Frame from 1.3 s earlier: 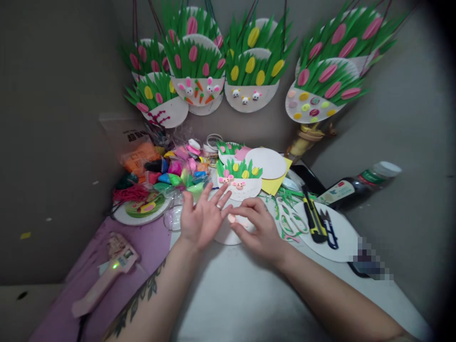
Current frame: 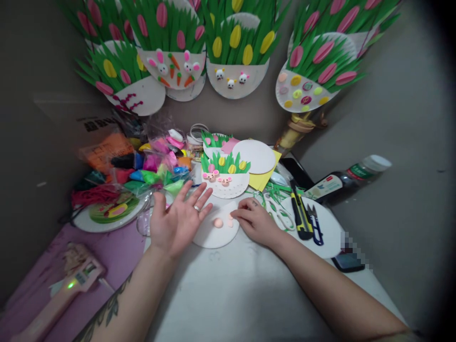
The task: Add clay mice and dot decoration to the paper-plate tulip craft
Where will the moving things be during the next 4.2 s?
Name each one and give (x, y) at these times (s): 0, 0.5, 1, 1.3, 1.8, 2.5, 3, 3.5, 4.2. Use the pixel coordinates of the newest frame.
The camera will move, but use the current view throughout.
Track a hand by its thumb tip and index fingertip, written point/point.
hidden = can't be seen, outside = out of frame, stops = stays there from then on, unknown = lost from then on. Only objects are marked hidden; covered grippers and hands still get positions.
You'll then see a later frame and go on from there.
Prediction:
small clear plastic bag of peach clay: hidden hidden hidden hidden hidden (189, 211) (223, 215) (215, 221) (218, 242)
left hand: (159, 187)/(192, 178) (159, 187)/(192, 179) (159, 187)/(192, 179) (158, 186)/(192, 178) (139, 188)/(167, 191) (185, 214)/(185, 211) (224, 219)/(223, 208) (214, 215)/(205, 219) (221, 224)/(218, 227)
right hand: (239, 216)/(230, 217) (235, 216)/(228, 216) (233, 216)/(228, 216) (240, 211)/(232, 212) (237, 216)/(229, 217) (248, 217)/(238, 215) (247, 218)/(241, 214) (230, 227)/(229, 215) (232, 235)/(235, 242)

